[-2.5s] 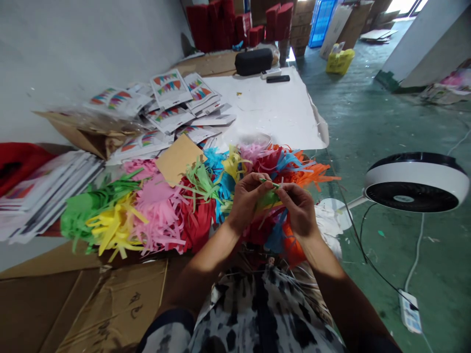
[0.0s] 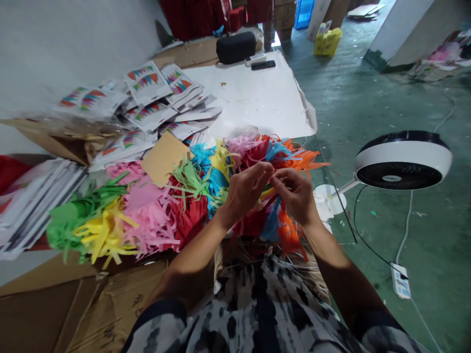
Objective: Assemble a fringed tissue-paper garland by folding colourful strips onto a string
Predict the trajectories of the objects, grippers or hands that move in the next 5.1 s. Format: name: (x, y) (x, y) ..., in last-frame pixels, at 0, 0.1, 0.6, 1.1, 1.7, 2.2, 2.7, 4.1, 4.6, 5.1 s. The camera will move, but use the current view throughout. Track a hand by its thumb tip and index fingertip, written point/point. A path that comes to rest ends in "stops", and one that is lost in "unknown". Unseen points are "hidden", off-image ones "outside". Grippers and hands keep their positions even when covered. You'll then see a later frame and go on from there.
white string with multicoloured tassels: (266, 218) (269, 219) (267, 222) (263, 248) (266, 248) (271, 254) (276, 223) (271, 221) (261, 229) (262, 229)
green paper tassel: (265, 188) (264, 192) (244, 200) (251, 217) hidden hidden (283, 202) hidden (257, 206) (261, 204)
orange paper tassel: (302, 160) (302, 160) (302, 160) (302, 160) (302, 160) (302, 160) (302, 160) (324, 181) (278, 185) (273, 187)
left hand: (275, 177)/(275, 172) (280, 185)/(279, 175) (248, 222)/(232, 217) (275, 244)/(280, 221) (282, 235)/(270, 227) (286, 241)/(281, 230) (276, 218)/(274, 217) (298, 176)/(297, 176) (292, 168)/(286, 165) (281, 166)/(282, 166)
right hand: (270, 178)/(273, 181) (274, 176)/(278, 179) (283, 184)/(287, 185) (270, 207)/(275, 208) (272, 197)/(275, 197) (262, 210)/(264, 212) (316, 186)/(317, 193) (299, 184)/(291, 184) (287, 185)/(287, 189) (284, 187)/(282, 188)

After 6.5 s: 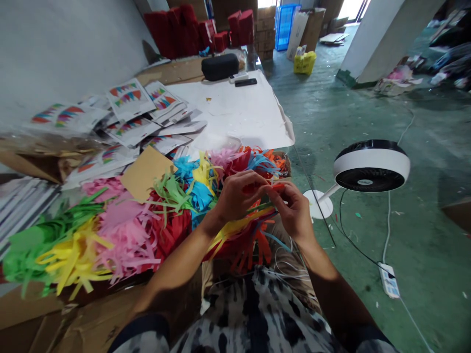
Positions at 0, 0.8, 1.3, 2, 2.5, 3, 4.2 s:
green paper tassel: hidden hidden (225, 223) (230, 220) (230, 219) (232, 222) (236, 222)
orange paper tassel: (269, 193) (261, 202) (242, 208) (247, 204) (242, 203) (244, 208) (249, 207)
blue paper tassel: (261, 162) (261, 162) (261, 162) (261, 162) (263, 164) (268, 177) (263, 191)
left hand: (272, 189)/(269, 190) (272, 199)/(270, 200) (243, 184)/(241, 191) (247, 180)/(243, 183) (262, 165)/(248, 176) (270, 183)/(260, 194) (267, 181)/(263, 181)
right hand: (270, 191)/(267, 194) (282, 189)/(281, 192) (282, 187)/(282, 189) (275, 187)/(275, 192) (268, 188)/(269, 191) (267, 188)/(267, 190) (265, 188)/(263, 183)

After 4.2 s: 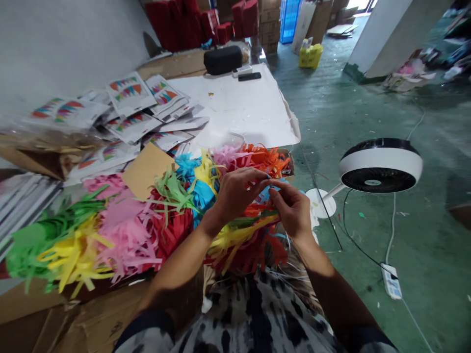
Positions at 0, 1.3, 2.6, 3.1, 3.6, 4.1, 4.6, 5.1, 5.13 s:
green paper tassel: (239, 224) hidden hidden (234, 227) stops
orange paper tassel: (254, 210) hidden hidden hidden (244, 213) (241, 214) (240, 215) hidden hidden
blue paper tassel: (268, 192) (274, 184) (266, 190) (268, 189) (259, 196) (257, 199) (257, 202) (252, 201) (252, 201)
left hand: (273, 182)/(269, 181) (273, 188)/(272, 185) (266, 188)/(263, 186) (272, 195)/(266, 188) (267, 187)/(263, 183) (266, 191)/(264, 187) (267, 198)/(263, 191) (267, 205)/(264, 192) (266, 203)/(264, 190)
right hand: (270, 189)/(269, 183) (269, 190)/(267, 191) (265, 192)/(264, 192) (266, 191)/(264, 193) (267, 194)/(282, 189) (267, 195)/(282, 191) (267, 194)/(280, 191) (267, 199)/(270, 194) (267, 199)/(270, 196)

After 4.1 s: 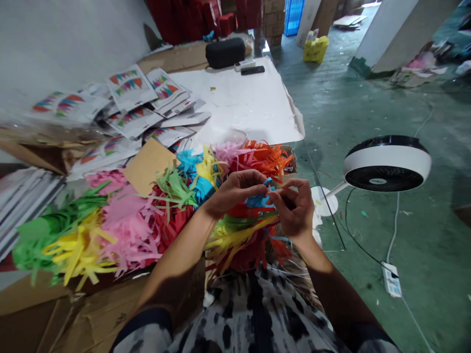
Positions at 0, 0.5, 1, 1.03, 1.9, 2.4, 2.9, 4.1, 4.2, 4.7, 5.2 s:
white string with multicoloured tassels: (249, 240) (248, 240) (248, 240) (248, 240) (250, 242) (257, 237) stops
green paper tassel: (233, 225) (232, 224) (232, 226) (232, 226) hidden hidden (225, 229) (226, 231) stops
blue paper tassel: (260, 197) (259, 200) (254, 198) (254, 198) (261, 201) (264, 202) (237, 208) (239, 208) (240, 209) (239, 211) (236, 211)
red paper tassel: (245, 160) (245, 160) (245, 160) (245, 160) (245, 160) (245, 160) (245, 160) (256, 178) (258, 180) (258, 184) (256, 184)
left hand: (269, 189)/(267, 184) (270, 196)/(266, 189) (270, 203)/(266, 189) (269, 201)/(267, 187) (270, 176)/(266, 178) (268, 207)/(263, 204) (228, 185)/(223, 190) (267, 166)/(267, 163) (271, 170)/(269, 167) (269, 167)/(270, 168) (264, 171)/(267, 170)
right hand: (270, 192)/(285, 189) (270, 192)/(284, 189) (270, 197)/(273, 192) (270, 197)/(273, 194) (265, 195)/(267, 191) (285, 183)/(284, 186) (280, 185)/(278, 189) (276, 184)/(274, 186) (273, 183)/(271, 186) stops

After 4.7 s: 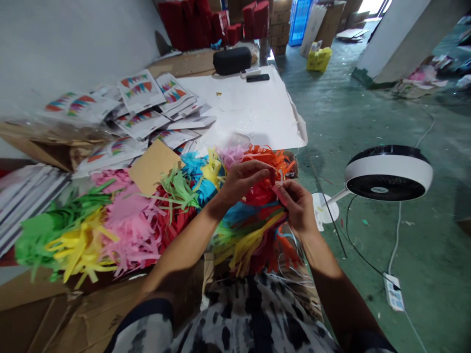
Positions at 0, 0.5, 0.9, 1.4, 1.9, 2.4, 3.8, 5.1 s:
white string with multicoloured tassels: (258, 240) (257, 240) (256, 240) (255, 240) (255, 240) (256, 241) (258, 240) (247, 241)
blue paper tassel: (241, 215) (239, 215) (239, 216) (242, 217) (249, 218) (249, 218) hidden (231, 220)
red paper tassel: (262, 188) (260, 188) (257, 194) (264, 192) (268, 185) (267, 185) (263, 199) (236, 203)
yellow paper tassel: (212, 167) (212, 167) (212, 167) (212, 167) (212, 167) (212, 167) (212, 167) (198, 162)
left hand: (273, 173)/(274, 173) (268, 176)/(270, 175) (272, 182)/(266, 179) (275, 181)/(277, 184) (273, 172)/(269, 175) (276, 175)/(273, 177) (273, 180)/(271, 182) (212, 155)/(211, 157)

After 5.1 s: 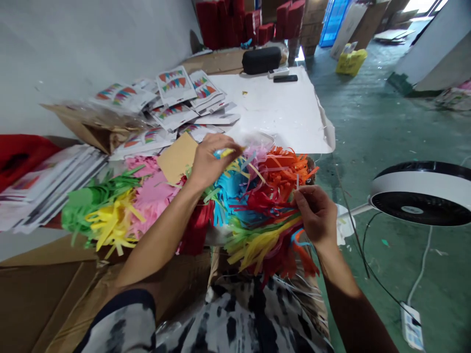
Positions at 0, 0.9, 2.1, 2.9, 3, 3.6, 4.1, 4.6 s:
yellow paper tassel: (230, 157) (269, 175) (217, 184) stops
pink paper tassel: (254, 157) hidden (246, 149) (283, 186) (282, 187) (281, 187) (284, 183) (282, 187)
left hand: (240, 152)/(239, 154) (264, 159)/(264, 159) (248, 140)/(249, 141) (294, 175)/(291, 173) (293, 174)/(291, 173) (288, 173)/(289, 176) (289, 179)/(286, 180) (289, 181)/(281, 181)
right hand: (295, 194)/(296, 197) (295, 194)/(295, 196) (305, 188)/(304, 191) (290, 187)/(291, 190) (291, 188)/(292, 189) (290, 190)/(291, 191) stops

